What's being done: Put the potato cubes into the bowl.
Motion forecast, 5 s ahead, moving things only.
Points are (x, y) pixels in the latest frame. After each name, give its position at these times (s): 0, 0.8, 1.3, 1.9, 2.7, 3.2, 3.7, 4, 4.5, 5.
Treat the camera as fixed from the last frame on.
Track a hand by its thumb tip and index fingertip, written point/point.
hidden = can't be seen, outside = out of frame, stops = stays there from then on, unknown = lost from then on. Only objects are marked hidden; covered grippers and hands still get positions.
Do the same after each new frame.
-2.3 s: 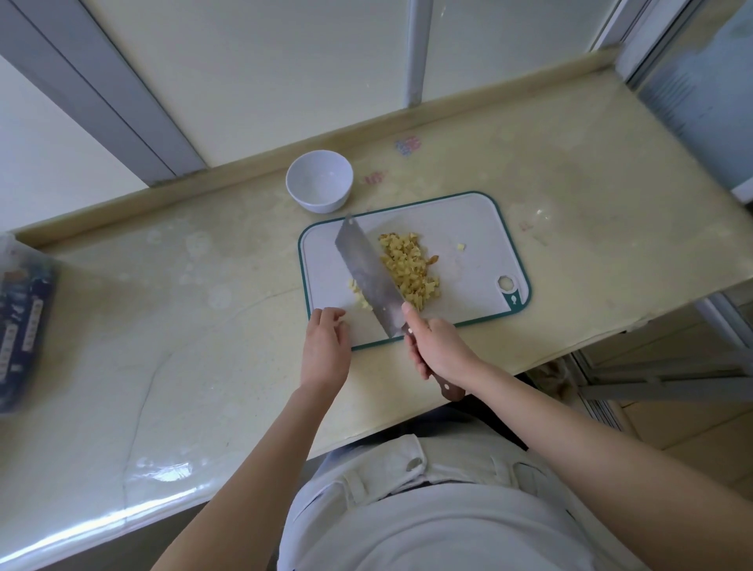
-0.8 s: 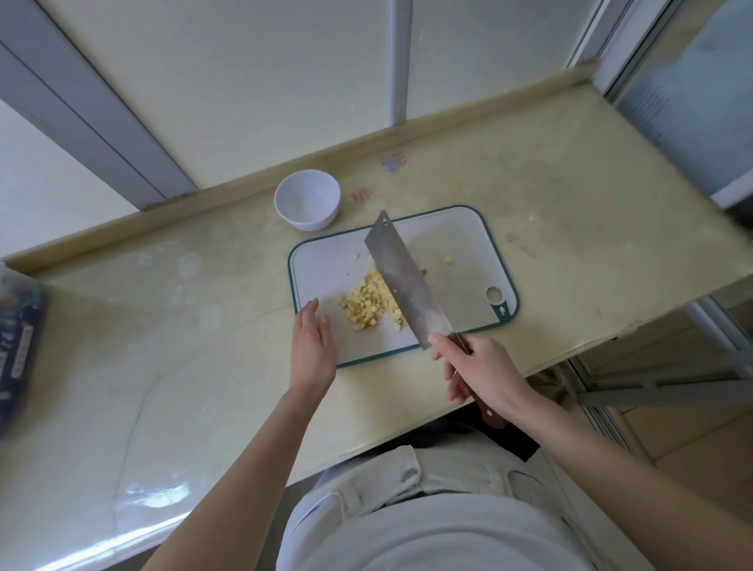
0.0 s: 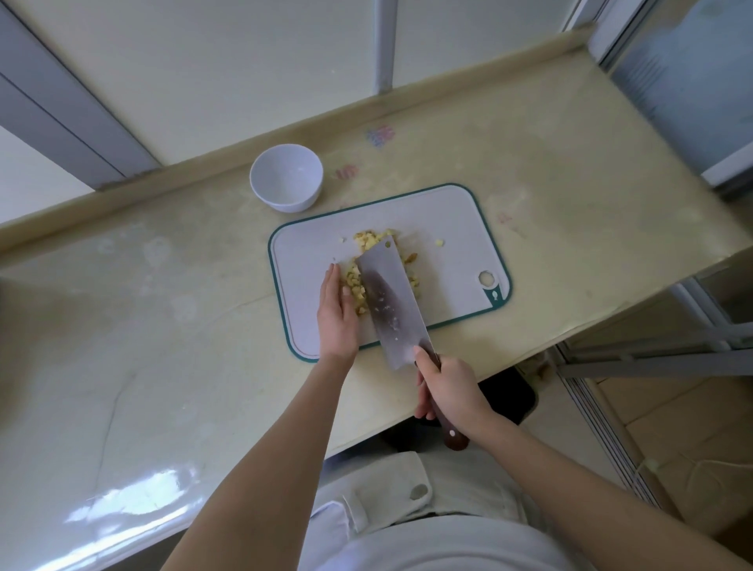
cleaver with brown handle: (398, 320) (393, 312) (400, 315) (386, 314) (360, 228) (334, 196) (341, 187) (348, 195) (355, 206) (358, 216)
diced potato cubes: (362, 280) (351, 282) (348, 288) (390, 268) (328, 210) (308, 179) (383, 294) stops
left hand: (343, 288)/(333, 266) (338, 282)/(330, 261) (328, 282)/(324, 262) (336, 278)/(333, 257) (313, 183)/(312, 173) (293, 166)/(304, 163) (278, 159)/(291, 157) (288, 177)/(288, 163) (288, 203)/(298, 196) (294, 199)/(310, 165)
right hand: (416, 349)/(418, 385) (409, 344)/(414, 380) (425, 345)/(432, 380) (401, 343)/(412, 374) (366, 251)/(374, 277) (342, 208)/(350, 229) (354, 204)/(362, 225) (362, 212)/(369, 233) (372, 222)/(380, 245) (373, 230)/(383, 255)

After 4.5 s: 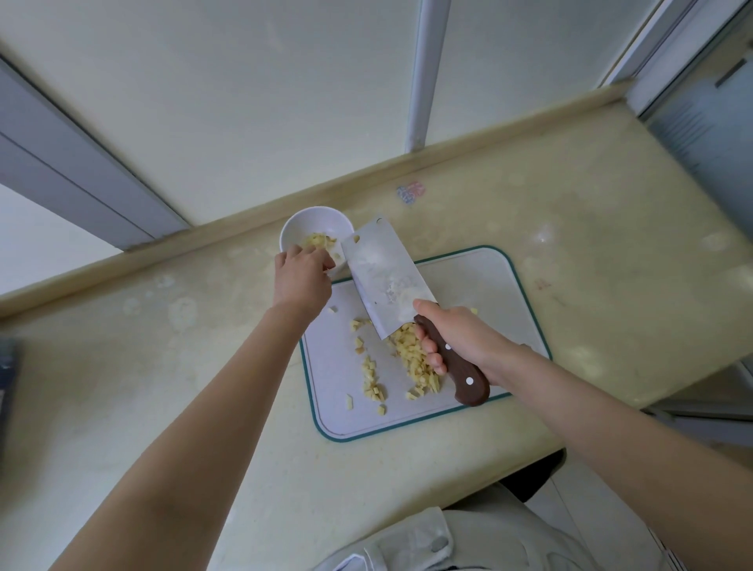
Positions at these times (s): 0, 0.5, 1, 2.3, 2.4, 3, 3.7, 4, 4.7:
cleaver with brown handle: (394, 292) (397, 304) (422, 298) (456, 367) (455, 365) (457, 364) (400, 314) (376, 288) (378, 279)
diced potato cubes: (412, 359) (412, 359) (412, 359) (412, 335) (411, 332) (417, 317) (365, 268) (342, 253) (393, 358)
left hand: (318, 270)/(328, 260) (327, 271)/(343, 236) (331, 275)/(346, 242) (399, 335)/(391, 310) (400, 332)/(391, 308) (406, 321)/(405, 295) (352, 272)/(354, 247) (333, 253)/(334, 233) (348, 242)/(345, 221)
right hand: (411, 307)/(421, 337) (413, 318)/(424, 349) (438, 319)/(446, 359) (460, 394)/(463, 439) (460, 391)/(462, 434) (465, 392)/(470, 436) (409, 334)/(412, 372) (387, 304)/(391, 339) (389, 293)/(393, 329)

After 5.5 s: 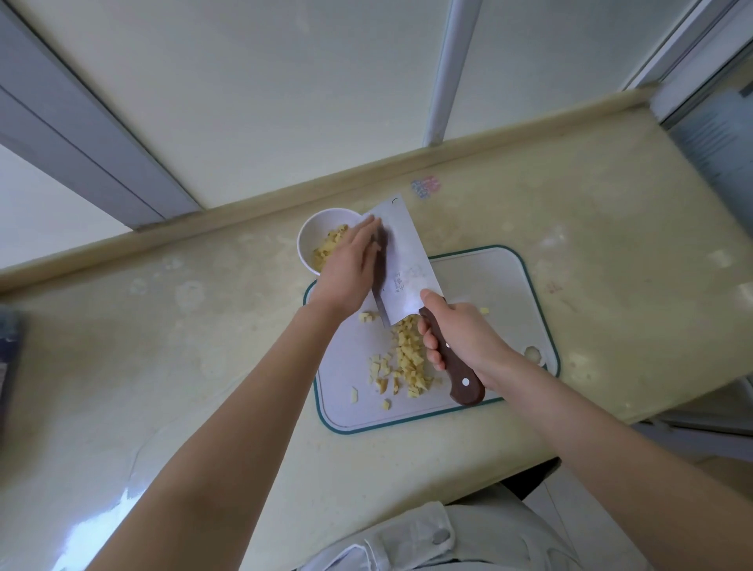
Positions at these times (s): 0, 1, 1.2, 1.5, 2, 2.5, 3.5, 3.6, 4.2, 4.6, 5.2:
cleaver with brown handle: (407, 276) (462, 307) (444, 323) (446, 332) (473, 328) (464, 330) (446, 381) (446, 380) (440, 368) (415, 325) (386, 291)
diced potato cubes: (406, 357) (406, 357) (406, 357) (412, 353) (407, 349) (407, 349) (410, 339) (410, 340) (407, 315) (379, 269) (354, 245)
left hand: (373, 245)/(377, 220) (338, 313)/(334, 291) (361, 317)/(354, 291) (371, 312)/(373, 290) (386, 313)/(388, 294) (357, 339)/(358, 314) (400, 342)/(391, 314) (399, 340)/(390, 312) (396, 311)/(394, 285) (369, 265)/(370, 242) (356, 238)/(360, 229)
right hand: (420, 293)/(424, 331) (477, 344)/(492, 371) (462, 358)/(486, 374) (468, 375)/(492, 389) (482, 376)/(503, 387) (481, 371)/(478, 405) (456, 412)/(453, 456) (460, 410)/(457, 455) (458, 396)/(459, 448) (431, 345)/(431, 394) (399, 301)/(400, 339)

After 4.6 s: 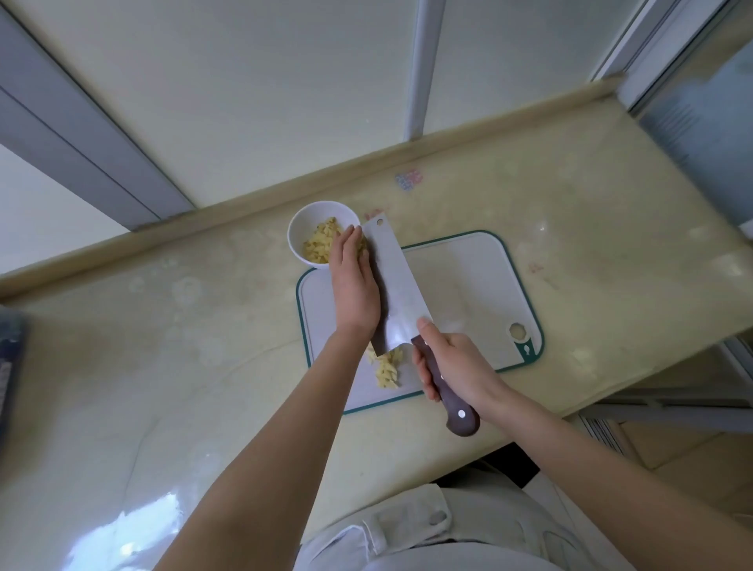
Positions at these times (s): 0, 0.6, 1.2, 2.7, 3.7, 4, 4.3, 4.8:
cleaver with brown handle: (400, 299) (371, 270) (382, 267) (438, 305) (399, 297) (416, 318) (423, 307) (409, 324)
diced potato cubes: (362, 247) (338, 227) (379, 336) (379, 336) (382, 342) (384, 350) (382, 342) (383, 350)
left hand: (355, 249)/(356, 228) (344, 227)/(347, 219) (333, 214)/(344, 210) (341, 298)/(330, 274) (323, 295)/(329, 267) (330, 311)/(340, 284) (326, 303)/(332, 277) (339, 316)/(340, 290)
right hand: (415, 317)/(417, 363) (384, 279)/(386, 313) (402, 277)/(403, 313) (451, 325)/(475, 339) (433, 321)/(450, 308) (458, 341)/(470, 331) (463, 340)/(480, 338) (451, 353)/(469, 355)

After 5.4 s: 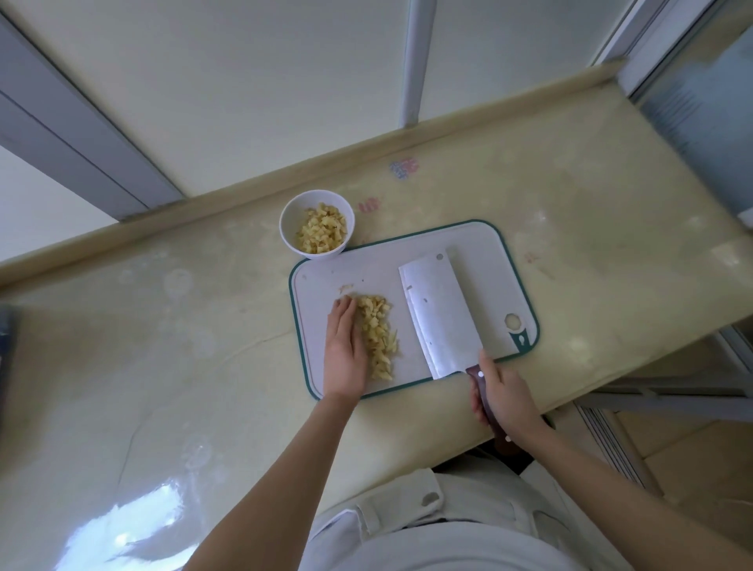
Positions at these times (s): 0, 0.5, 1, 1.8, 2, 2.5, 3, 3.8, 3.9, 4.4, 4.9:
cleaver with brown handle: (447, 330) (423, 339) (416, 339) (406, 337) (407, 335) (382, 273) (359, 226) (374, 233) (372, 234) (386, 242) (417, 243)
diced potato cubes: (378, 336) (377, 324) (370, 321) (365, 305) (365, 298) (347, 234) (329, 200) (367, 335) stops
left hand: (353, 325)/(352, 300) (385, 343)/(367, 308) (380, 341)/(366, 316) (370, 325)/(374, 310) (372, 316)/(372, 294) (344, 252)/(351, 228) (329, 210)/(332, 196) (356, 219)/(346, 190) (344, 223)/(328, 196) (371, 235)/(374, 204) (330, 246)/(335, 227)
right hand: (479, 352)/(472, 400) (449, 367)/(445, 418) (441, 367)/(440, 412) (427, 364)/(420, 405) (428, 360)/(421, 400) (404, 293)/(399, 338) (379, 245)/(372, 286) (393, 252)/(390, 293) (397, 255)/(392, 295) (405, 260)/(400, 301) (442, 267)/(434, 307)

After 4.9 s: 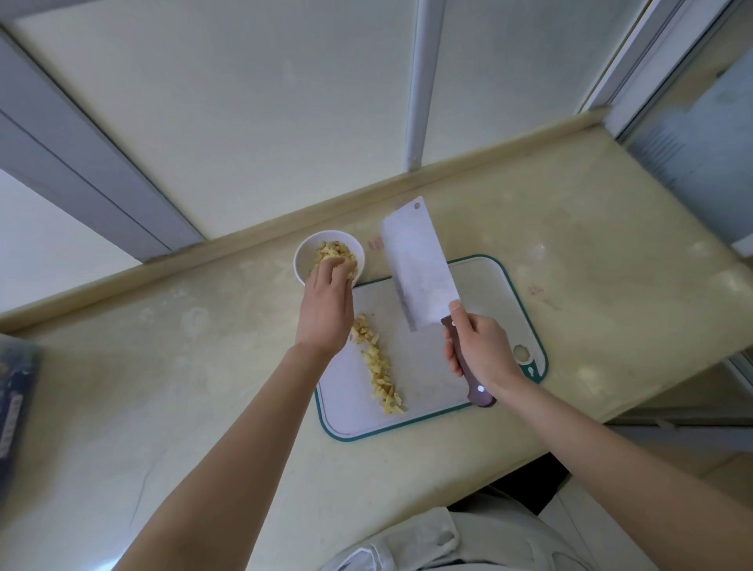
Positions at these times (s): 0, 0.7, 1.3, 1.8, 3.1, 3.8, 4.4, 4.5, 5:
cleaver with brown handle: (426, 279) (421, 338) (401, 356) (405, 333) (419, 291) (446, 320) (392, 330) (391, 328) (422, 344)
left hand: (342, 283)/(347, 265) (360, 334)/(356, 308) (307, 354)/(317, 338) (400, 323)/(402, 289) (357, 272)/(351, 247) (359, 327)/(349, 308) (329, 356)/(330, 332) (333, 361)/(332, 336) (374, 374)/(374, 349)
right hand: (450, 302)/(444, 340) (444, 369)/(466, 371) (433, 396)/(457, 382) (419, 361)/(441, 338) (445, 324)/(466, 306) (469, 364)/(484, 364) (430, 355)/(447, 349) (428, 355)/(446, 347) (470, 363)/(475, 385)

